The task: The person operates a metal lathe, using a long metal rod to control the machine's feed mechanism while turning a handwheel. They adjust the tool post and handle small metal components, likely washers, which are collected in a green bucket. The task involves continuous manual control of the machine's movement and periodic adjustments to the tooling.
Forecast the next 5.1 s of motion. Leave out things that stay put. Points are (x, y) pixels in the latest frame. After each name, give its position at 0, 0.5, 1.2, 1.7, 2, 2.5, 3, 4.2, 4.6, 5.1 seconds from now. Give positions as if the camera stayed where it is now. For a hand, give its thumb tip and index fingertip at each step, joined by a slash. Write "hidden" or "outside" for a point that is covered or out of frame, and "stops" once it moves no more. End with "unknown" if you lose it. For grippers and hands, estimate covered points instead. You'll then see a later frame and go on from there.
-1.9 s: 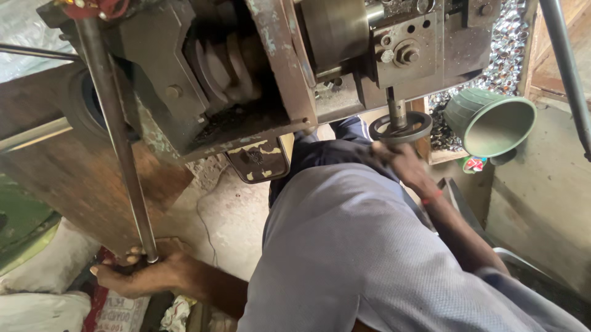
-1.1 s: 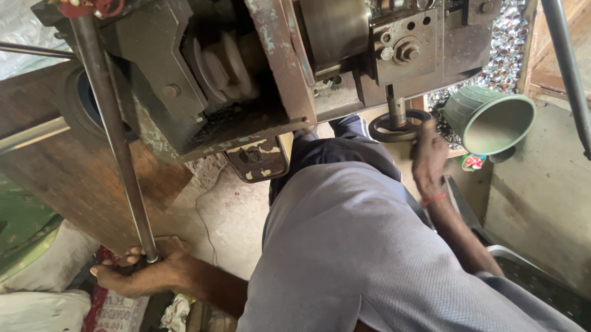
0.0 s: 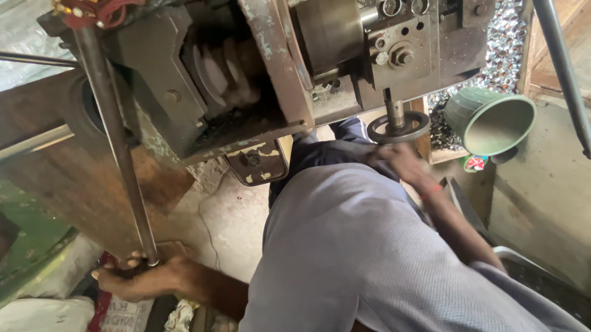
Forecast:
left hand: (93, 273)/(112, 267) (99, 272)/(110, 267) (105, 272)/(113, 266) (95, 273)/(113, 266) (120, 273)/(115, 266) (97, 276)/(118, 274) (95, 274)/(118, 272) (104, 274)/(120, 267) (93, 275)/(114, 271) (96, 276)/(114, 270)
right hand: (383, 154)/(375, 149) (406, 132)/(396, 144) (426, 122)/(413, 149) (408, 146)/(400, 144) (397, 136)/(399, 125) (401, 127)/(399, 126) (439, 118)/(413, 138) (383, 138)/(381, 133) (384, 153)/(377, 147) (425, 125)/(405, 149)

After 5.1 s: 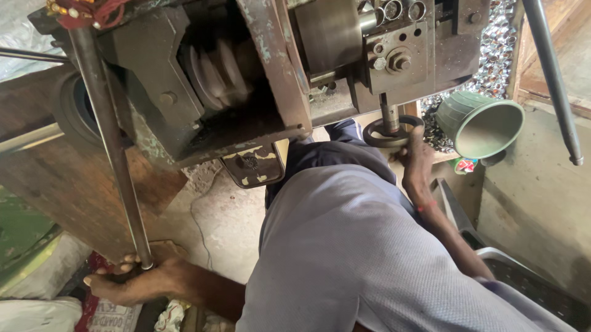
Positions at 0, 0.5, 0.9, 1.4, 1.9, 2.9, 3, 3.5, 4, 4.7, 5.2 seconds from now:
right hand: (421, 128)/(401, 152) (440, 118)/(418, 146) (366, 139)/(370, 139) (385, 136)/(384, 127) (412, 133)/(406, 123) (417, 130)/(404, 152) (377, 146)/(378, 158) (369, 156)/(371, 155) (392, 152)/(382, 151) (436, 123)/(409, 140) (394, 144)/(389, 146)

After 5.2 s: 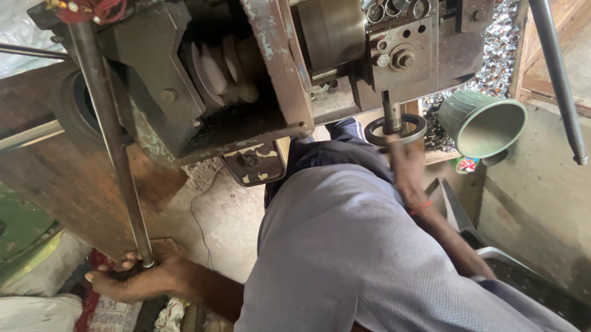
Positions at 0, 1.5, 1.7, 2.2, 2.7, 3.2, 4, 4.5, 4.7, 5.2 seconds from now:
right hand: (393, 140)/(388, 142) (415, 128)/(395, 141) (437, 119)/(413, 145) (378, 141)/(379, 153) (370, 156)/(370, 149) (385, 149)/(378, 141) (440, 118)/(414, 144) (369, 140)/(370, 147) (409, 125)/(406, 122) (392, 135)/(393, 126)

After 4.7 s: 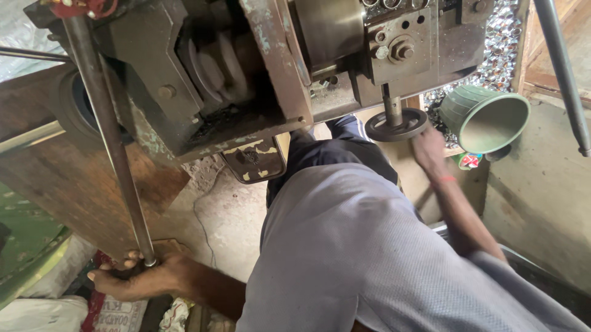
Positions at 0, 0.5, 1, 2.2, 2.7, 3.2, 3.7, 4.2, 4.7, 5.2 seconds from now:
right hand: (412, 123)/(408, 120) (394, 134)/(396, 124) (376, 136)/(377, 130) (409, 121)/(405, 124) (396, 136)/(396, 125) (376, 132)/(378, 128) (441, 117)/(416, 143) (373, 142)/(379, 149) (377, 142)/(376, 136) (402, 145)/(391, 140)

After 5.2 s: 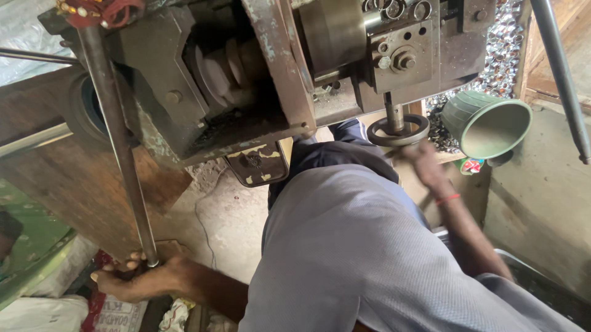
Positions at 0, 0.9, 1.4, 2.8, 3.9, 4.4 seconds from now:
right hand: (403, 150)/(392, 145) (439, 121)/(418, 147) (380, 140)/(381, 137) (433, 127)/(410, 129) (391, 160)/(386, 161) (369, 152)/(369, 148)

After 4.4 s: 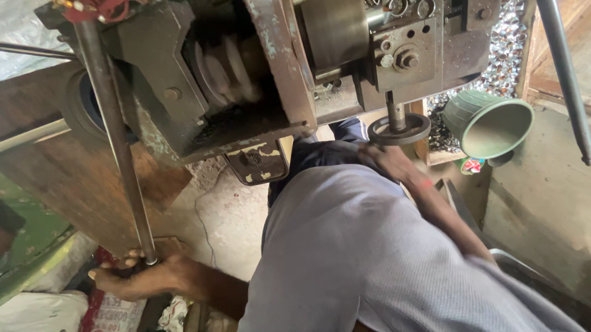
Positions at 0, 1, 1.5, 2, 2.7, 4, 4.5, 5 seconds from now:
left hand: (92, 275)/(110, 267) (93, 276)/(109, 268) (94, 276)/(110, 271) (107, 273)/(118, 262) (93, 275)/(110, 270) (92, 274)/(112, 267) (98, 275)/(118, 272) (92, 275)/(116, 272)
right hand: (369, 150)/(370, 145) (443, 119)/(419, 141) (377, 141)/(376, 137) (390, 138)/(384, 131) (378, 152)/(377, 159) (416, 144)/(409, 147) (383, 140)/(385, 131) (377, 148)/(376, 144)

